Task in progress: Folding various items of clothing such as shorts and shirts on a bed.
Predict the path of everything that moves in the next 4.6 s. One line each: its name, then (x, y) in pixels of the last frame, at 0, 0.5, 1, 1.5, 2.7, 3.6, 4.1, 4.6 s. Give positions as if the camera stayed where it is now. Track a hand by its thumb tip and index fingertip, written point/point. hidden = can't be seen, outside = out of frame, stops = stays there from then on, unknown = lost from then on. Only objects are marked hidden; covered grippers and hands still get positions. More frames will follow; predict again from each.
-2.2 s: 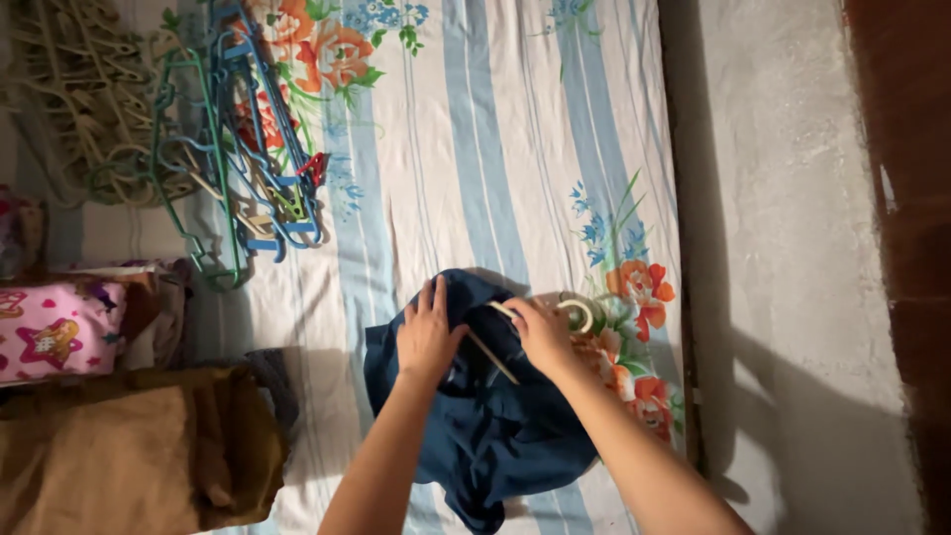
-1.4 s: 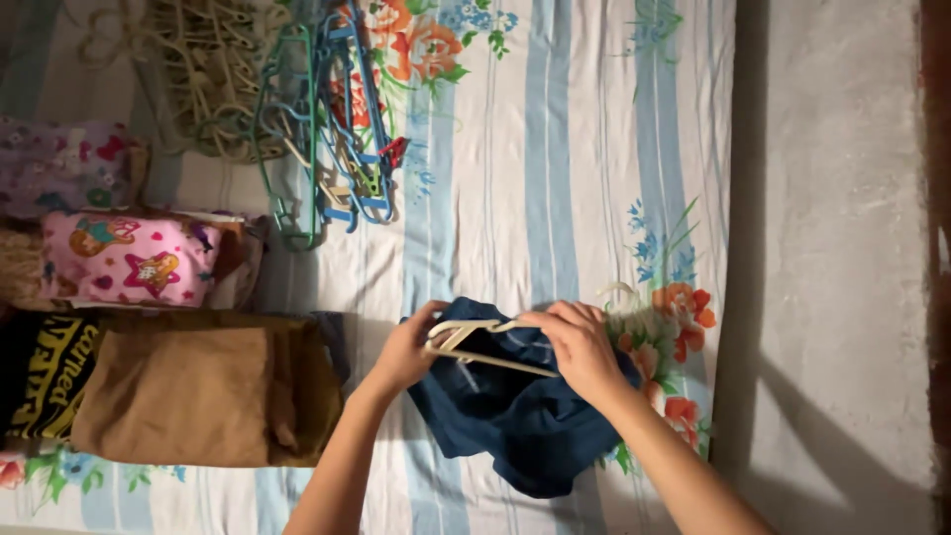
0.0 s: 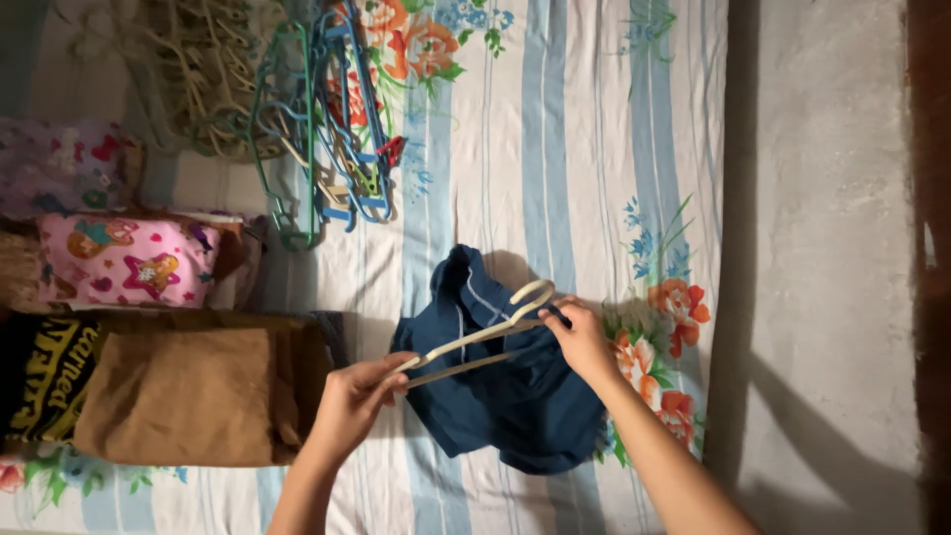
navy blue shorts: (498, 383) (500, 384) (500, 384) (500, 384) (504, 374) (509, 375) (562, 375) outside
cream plastic hanger: (478, 345) (476, 361) (420, 306) (421, 320) (420, 313) (403, 163) stops
blue clothespin: (556, 314) (549, 329) (520, 328) (517, 280) (394, 172) stops
left hand: (407, 376)/(413, 357) (386, 381)/(390, 367) (473, 328)/(468, 307) (468, 330)/(466, 324) (414, 270)/(410, 269) (428, 315)/(423, 306) (396, 288)/(416, 280) (475, 368)/(432, 278)
right hand: (542, 309)/(548, 307) (545, 336)/(535, 342) (522, 333)/(516, 315) (521, 283)/(522, 262) (583, 333)/(595, 314) (616, 355)/(604, 356) (657, 400)/(679, 387) (918, 456)/(895, 450)

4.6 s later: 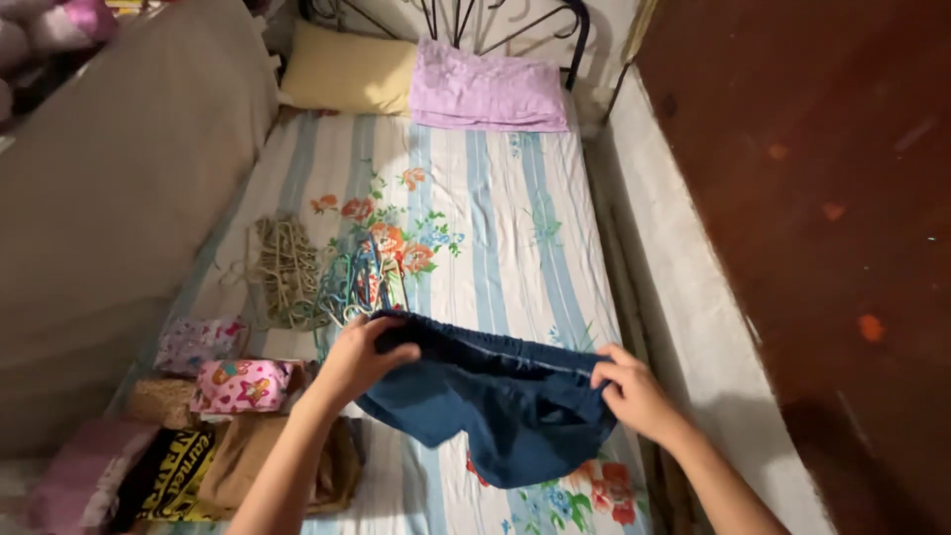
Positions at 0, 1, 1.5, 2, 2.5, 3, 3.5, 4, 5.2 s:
navy blue shorts: (487, 401) (510, 417) (594, 441) (551, 482) (556, 436) (593, 424) (538, 505) (517, 447) (482, 438)
left hand: (406, 344)/(393, 320) (406, 362)/(393, 345) (587, 467)/(578, 429) (565, 489)/(545, 470) (521, 464)/(500, 420) (442, 449)/(440, 429) (437, 482)/(417, 479) (452, 397)/(438, 375) (483, 448)/(491, 446)
right hand: (604, 381)/(592, 378) (597, 365)/(602, 345) (546, 370)/(551, 349) (532, 414)/(528, 404) (563, 393)/(556, 368) (632, 374)/(631, 359) (637, 450)/(639, 438) (591, 410)/(598, 400) (512, 456)/(527, 418)

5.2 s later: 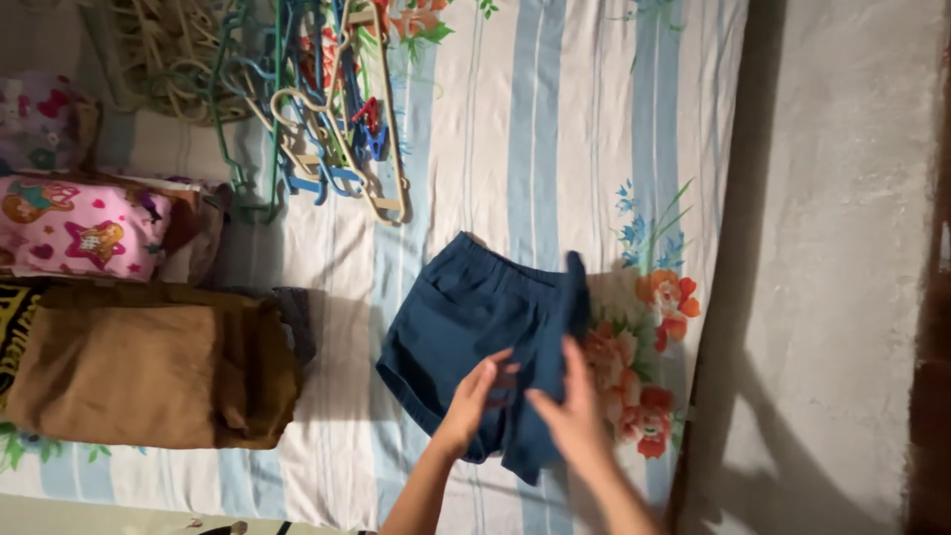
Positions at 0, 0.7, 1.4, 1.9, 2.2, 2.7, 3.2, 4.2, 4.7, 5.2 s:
navy blue shorts: (487, 339) (463, 346) (455, 334) (465, 333) (491, 294) (489, 295) (469, 303) (167, 377) (104, 380) (140, 363)
left hand: (489, 365)/(499, 354) (396, 353)/(391, 334) (404, 327)/(389, 309) (393, 329)/(434, 312) (417, 291)/(416, 281) (428, 311)/(419, 281) (423, 277)/(388, 284) (50, 355)/(16, 376) (120, 376)/(65, 338) (168, 365)/(108, 314)
right hand: (531, 390)/(564, 337) (467, 332)/(469, 291) (484, 389)/(456, 365) (510, 408)/(505, 383) (548, 301)/(538, 303) (562, 300)/(544, 299) (539, 295)/(546, 307) (261, 357)/(283, 360) (160, 426)/(138, 371) (183, 414)/(165, 352)

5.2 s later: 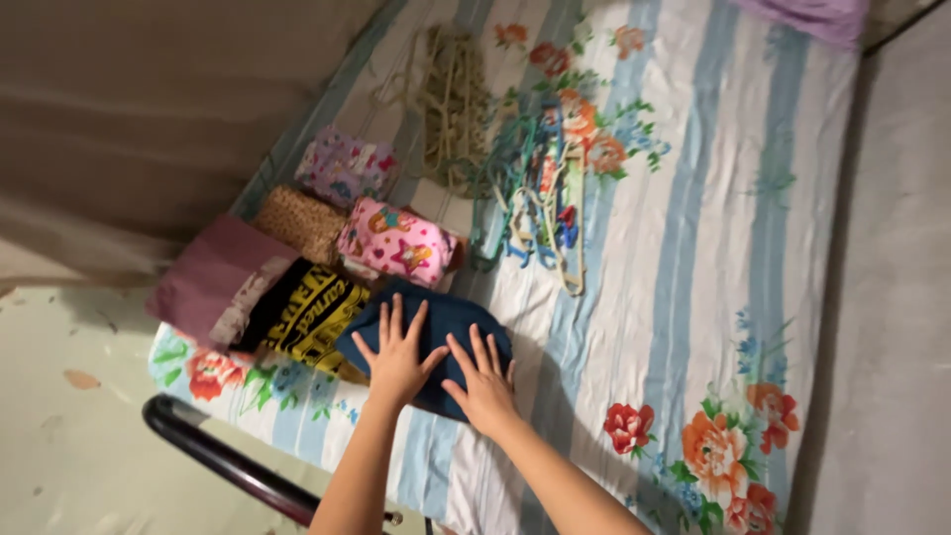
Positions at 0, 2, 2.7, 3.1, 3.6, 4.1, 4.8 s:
white plastic bucket: hidden hidden outside outside outside outside (175, 518)
right hand: (446, 388)/(451, 339) (672, 478)/(664, 469) (557, 413)/(543, 400) (399, 484)/(379, 475) outside outside (254, 528)/(247, 522)

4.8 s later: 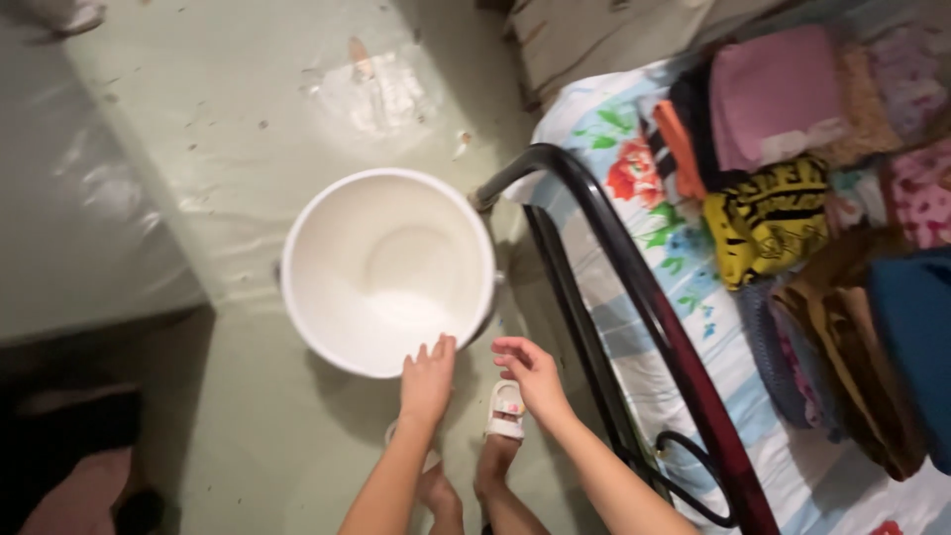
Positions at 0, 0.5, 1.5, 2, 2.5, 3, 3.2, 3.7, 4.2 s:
white plastic bucket: (388, 272) (429, 262) (424, 241) stops
left hand: (443, 375)/(446, 338) (465, 355)/(474, 327) (581, 398)/(577, 394) (870, 325)/(824, 293) (874, 370)/(906, 305) (827, 361)/(854, 296) (817, 358)/(840, 295) (822, 361)/(838, 298) (875, 352)/(894, 297)
right hand: (505, 358)/(495, 344) (555, 360)/(547, 345) (863, 504)/(842, 474) outside (873, 370)/(928, 341) (844, 361)/(894, 333) (840, 360)/(889, 331) (855, 361)/(903, 332) (869, 361)/(920, 331)

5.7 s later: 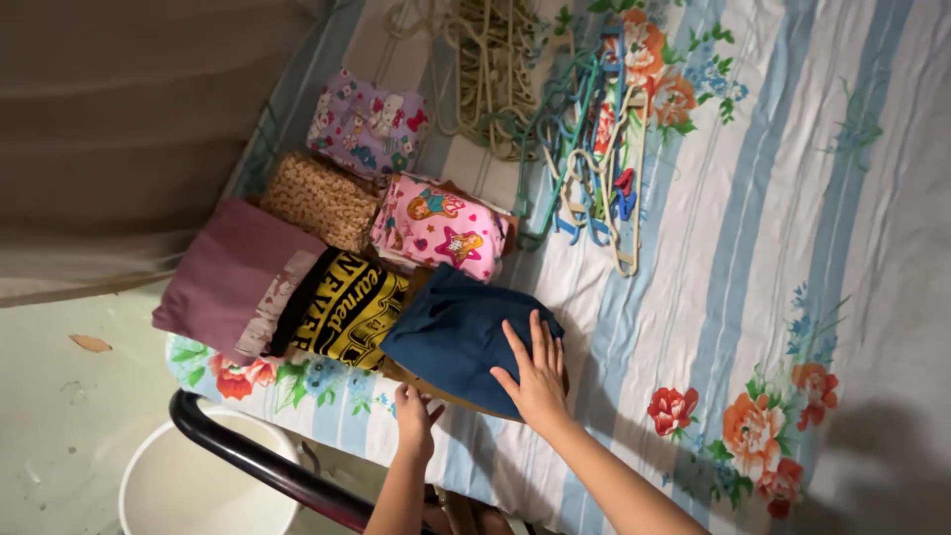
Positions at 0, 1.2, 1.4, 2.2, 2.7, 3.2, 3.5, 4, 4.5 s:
left hand: (405, 380)/(418, 379) (536, 398)/(531, 392) (607, 474)/(598, 463) outside outside outside outside outside outside
right hand: (493, 370)/(507, 324) outside outside outside outside outside outside outside outside

